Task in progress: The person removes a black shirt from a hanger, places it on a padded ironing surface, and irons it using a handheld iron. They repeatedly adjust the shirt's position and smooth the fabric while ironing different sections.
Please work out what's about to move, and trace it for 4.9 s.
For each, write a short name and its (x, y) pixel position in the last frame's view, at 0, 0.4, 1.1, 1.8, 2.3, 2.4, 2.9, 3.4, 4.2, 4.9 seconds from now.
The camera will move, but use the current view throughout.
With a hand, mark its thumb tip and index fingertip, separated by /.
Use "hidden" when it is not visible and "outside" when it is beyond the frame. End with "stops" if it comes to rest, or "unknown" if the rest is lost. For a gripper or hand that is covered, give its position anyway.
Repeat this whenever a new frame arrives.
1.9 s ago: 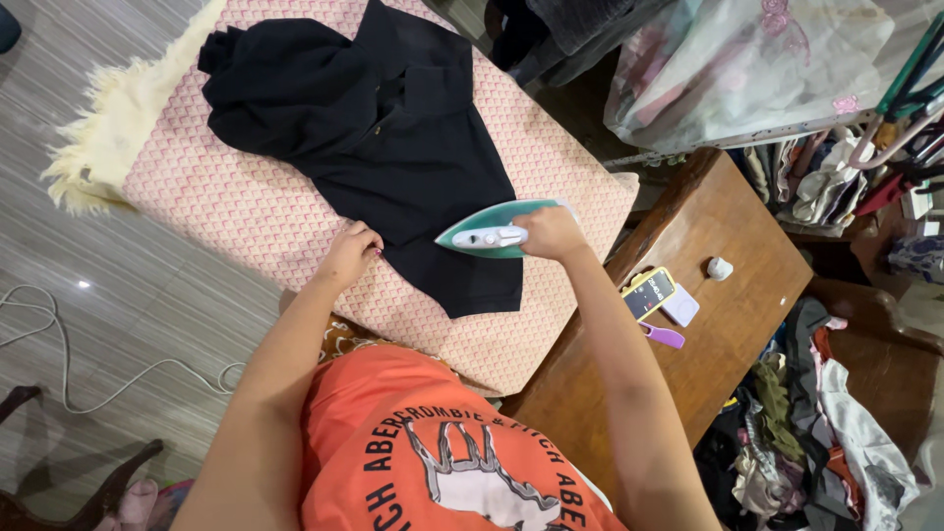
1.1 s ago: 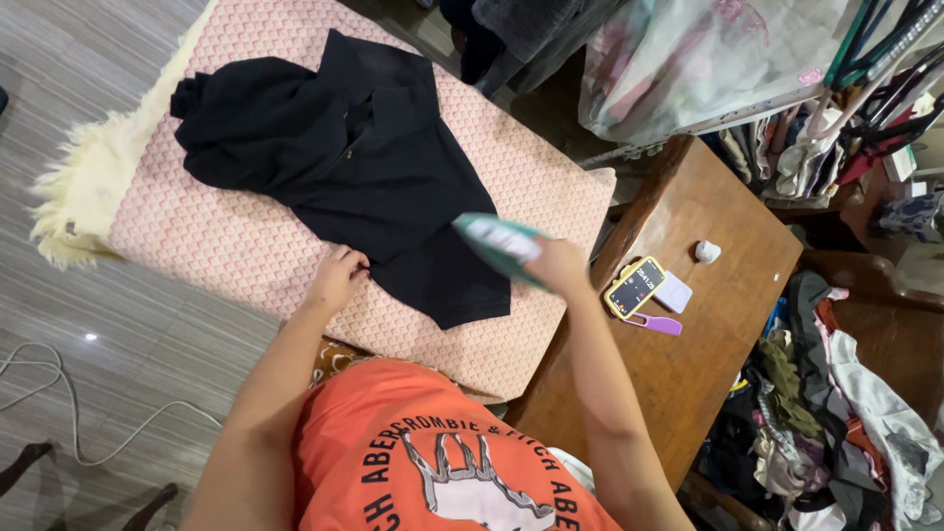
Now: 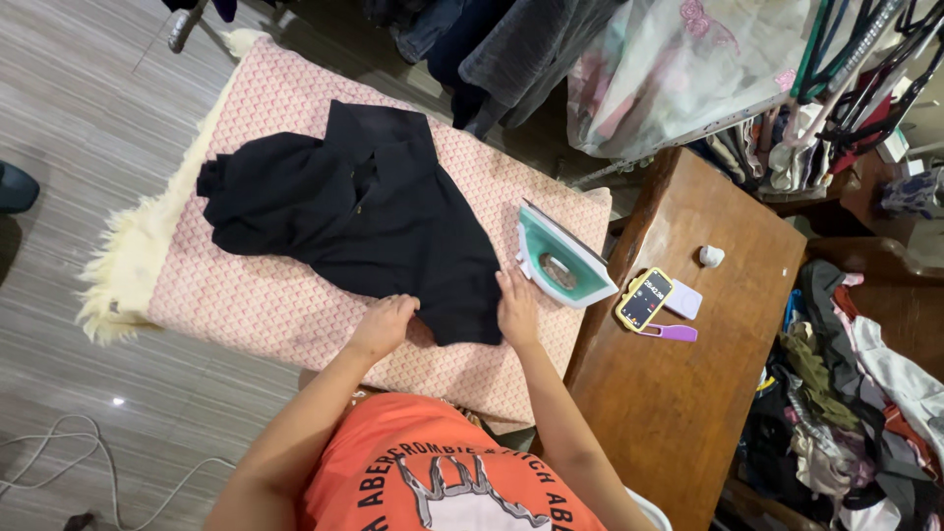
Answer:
black shirt: (361, 218) (329, 216) (245, 341) (312, 312) (324, 295) (321, 296) (310, 314) (329, 303) (298, 312) (290, 312)
left hand: (405, 315)/(412, 307) (364, 291)/(369, 281) (40, 250)/(36, 226) (378, 262)/(394, 257) (395, 202)/(386, 195) (393, 204)/(388, 191) (405, 227)/(417, 229) (409, 213)/(400, 198) (431, 222)/(439, 205) (441, 214)/(440, 192)
right hand: (504, 299)/(500, 272) (409, 292)/(421, 259) (358, 368)/(333, 350) (442, 349)/(438, 338) (467, 290)/(455, 293) (459, 290)/(464, 291) (429, 293)/(429, 304) (439, 281)/(450, 260) (451, 242)/(454, 237) (517, 315)/(520, 311)

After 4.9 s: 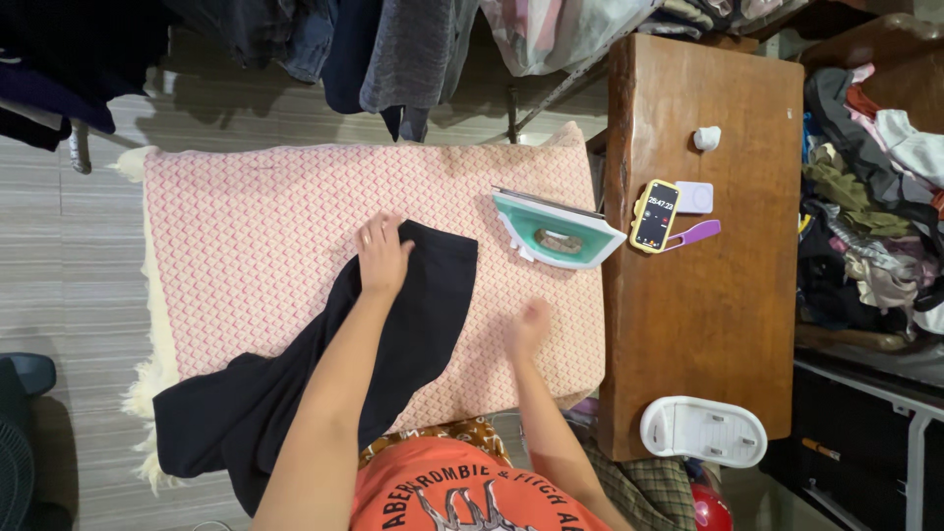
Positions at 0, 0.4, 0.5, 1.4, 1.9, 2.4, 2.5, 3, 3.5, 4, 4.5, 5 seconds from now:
black shirt: (322, 369) (303, 363) stops
teal and white iron: (558, 232) (558, 232) (558, 232) (528, 245) (394, 320) (382, 325) (397, 330) (357, 319) (349, 329) (352, 332) (437, 372) (449, 353)
left hand: (410, 245)/(399, 225) (422, 269)/(420, 265) (424, 268)/(421, 265) (494, 368)/(505, 359) (353, 342)/(343, 317) (331, 340)/(308, 307) (331, 344)/(309, 308) (331, 346)/(310, 319) (300, 341)/(294, 320) (288, 324)/(286, 319) (359, 320)/(357, 312) (397, 281)/(395, 275)
right hand: (527, 308)/(528, 303) (591, 339)/(596, 332) (562, 315)/(570, 302) (525, 266)/(535, 249) (404, 311)/(416, 287) (399, 315)/(409, 288) (415, 322)/(424, 297) (375, 305)/(379, 279) (371, 315)/(370, 292) (379, 323)/(378, 301) (461, 372)/(464, 355) (471, 363)/(478, 344)

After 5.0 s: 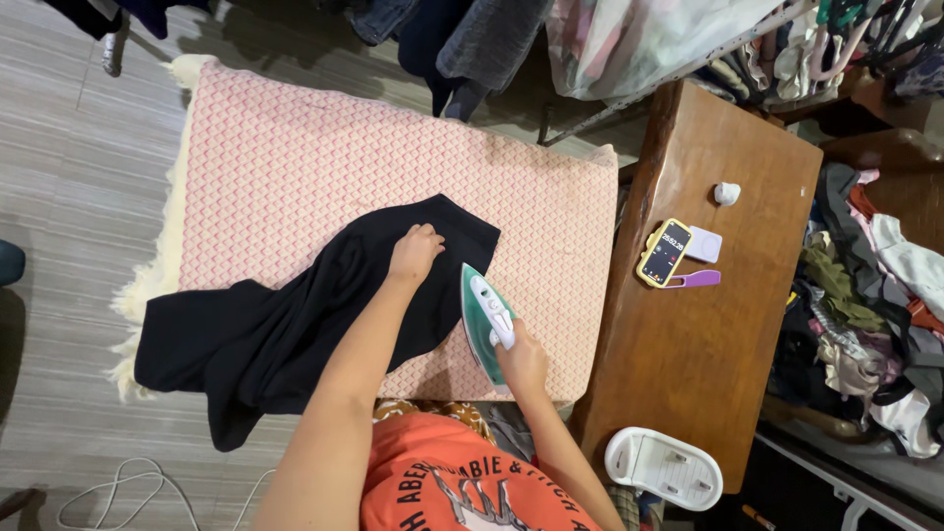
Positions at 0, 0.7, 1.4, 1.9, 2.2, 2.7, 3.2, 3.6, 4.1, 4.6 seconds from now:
black shirt: (313, 322) (313, 322) (313, 322) (313, 322) (321, 313) (297, 322) (312, 301) (359, 317) (414, 281) (384, 278)
teal and white iron: (490, 323) (484, 293) (464, 248) (477, 242) (531, 254) (560, 247) (562, 242) (605, 301) (716, 492) (702, 502)
left hand: (442, 249)/(440, 243) (403, 218)/(406, 216) (258, 197)/(246, 167) (436, 328)/(426, 312) (414, 332)/(412, 321) (413, 299)/(409, 303) (300, 354)/(327, 339) (370, 318)/(395, 312) (483, 236)/(490, 243) (454, 260)/(449, 273)
right hand: (500, 342)/(510, 326) (495, 310)/(503, 292) (471, 266)/(480, 247) (491, 243)/(506, 212) (543, 260)/(558, 240) (535, 273)/(528, 246) (527, 261)/(540, 244) (588, 313)/(601, 309) (705, 496)/(717, 498) (704, 498)/(714, 502)

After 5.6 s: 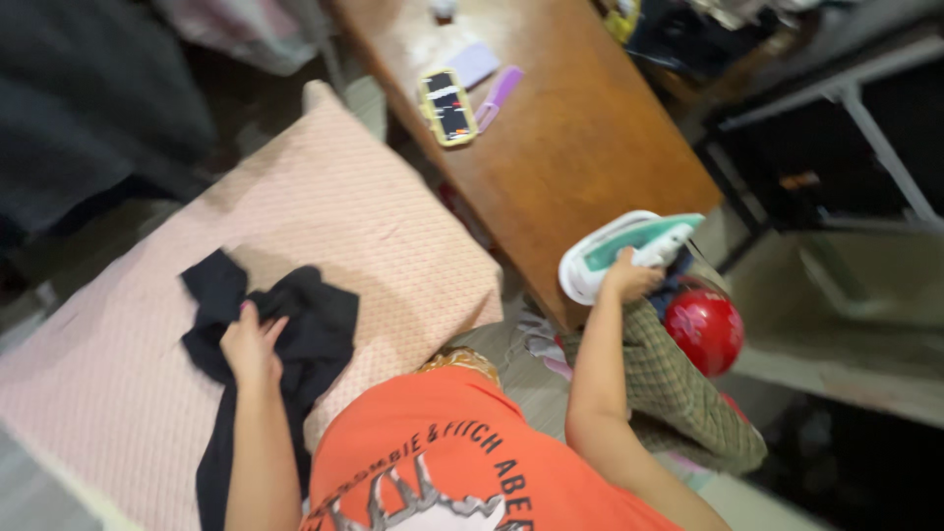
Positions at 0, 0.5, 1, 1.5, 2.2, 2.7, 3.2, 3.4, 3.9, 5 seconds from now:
black shirt: (288, 347) (224, 392) outside outside (198, 341) (187, 344) (192, 347) stops
left hand: (247, 303)/(262, 309) (124, 389)/(162, 371) outside outside (157, 345)/(158, 342) (323, 332)/(323, 317) (319, 335)/(319, 328) (326, 337)/(327, 333) (331, 347)/(331, 338) (374, 328)/(368, 301)
right hand: (630, 249)/(669, 265) (372, 331)/(353, 296) (290, 413)/(273, 411) (302, 337)/(293, 328) (371, 247)/(370, 228) (344, 230)/(352, 237) (352, 279)/(360, 271) (372, 279)/(377, 261) (377, 279)/(384, 237) (307, 277)/(284, 262)

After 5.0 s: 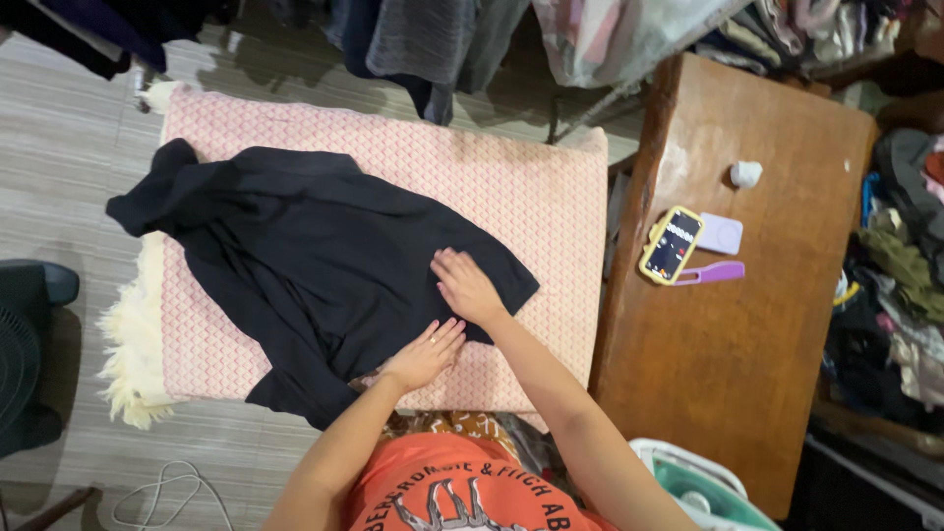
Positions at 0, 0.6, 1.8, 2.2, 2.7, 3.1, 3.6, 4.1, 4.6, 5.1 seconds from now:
teal and white iron: (705, 494) (705, 494) (705, 494) (705, 494) (715, 485) (717, 488) (730, 487) (735, 479) (722, 488) (722, 488)
left hand: (447, 360)/(461, 334) (451, 350)/(451, 344) (481, 252)/(481, 221) (481, 286)/(479, 253) (480, 311)/(479, 279) (480, 316)/(481, 283) (461, 353)/(468, 318) (467, 354)/(476, 322) (475, 342)/(485, 331) (479, 342)/(479, 338)
right hand: (440, 283)/(434, 258) (454, 208)/(461, 202) (477, 269)/(497, 242) (487, 269)/(500, 242) (649, 427)/(691, 444) (703, 473)/(711, 486) (711, 471)/(722, 481) (703, 465)/(733, 475) (562, 332)/(571, 315) (529, 280)/(526, 271)

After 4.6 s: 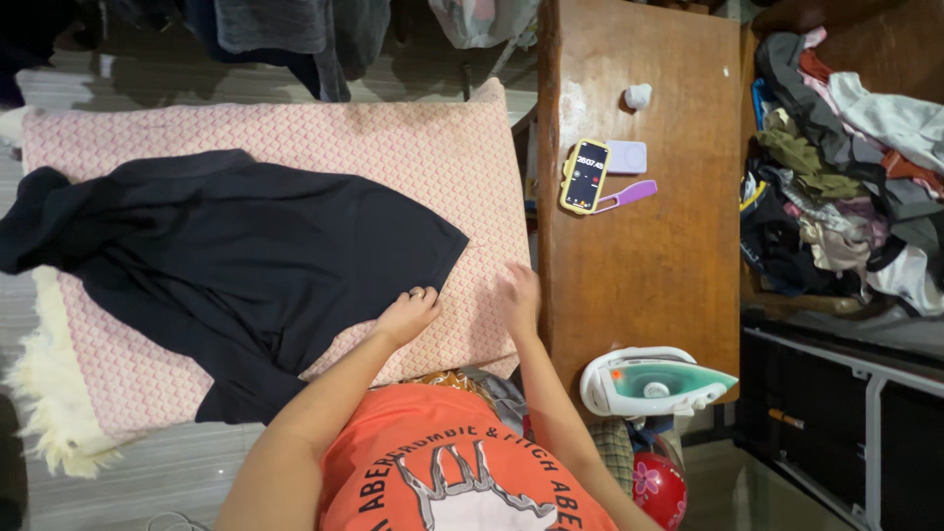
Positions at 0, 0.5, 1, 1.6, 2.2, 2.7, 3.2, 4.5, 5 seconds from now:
black shirt: (243, 258) (226, 263) stops
left hand: (425, 313)/(432, 300) (429, 312)/(428, 308) (394, 296)/(381, 262) (402, 306)/(386, 269) (403, 306)/(388, 271) (400, 307)/(391, 271) (381, 326)/(387, 312) (391, 348)/(401, 311) (398, 355)/(406, 314)
right hand: (506, 284)/(510, 265) (464, 240)/(459, 231) (383, 278)/(376, 250) (384, 249)/(380, 215) (364, 209)/(370, 169) (407, 259)/(431, 227) (390, 261)/(406, 232) (397, 285)/(408, 254) (422, 299)/(427, 272)

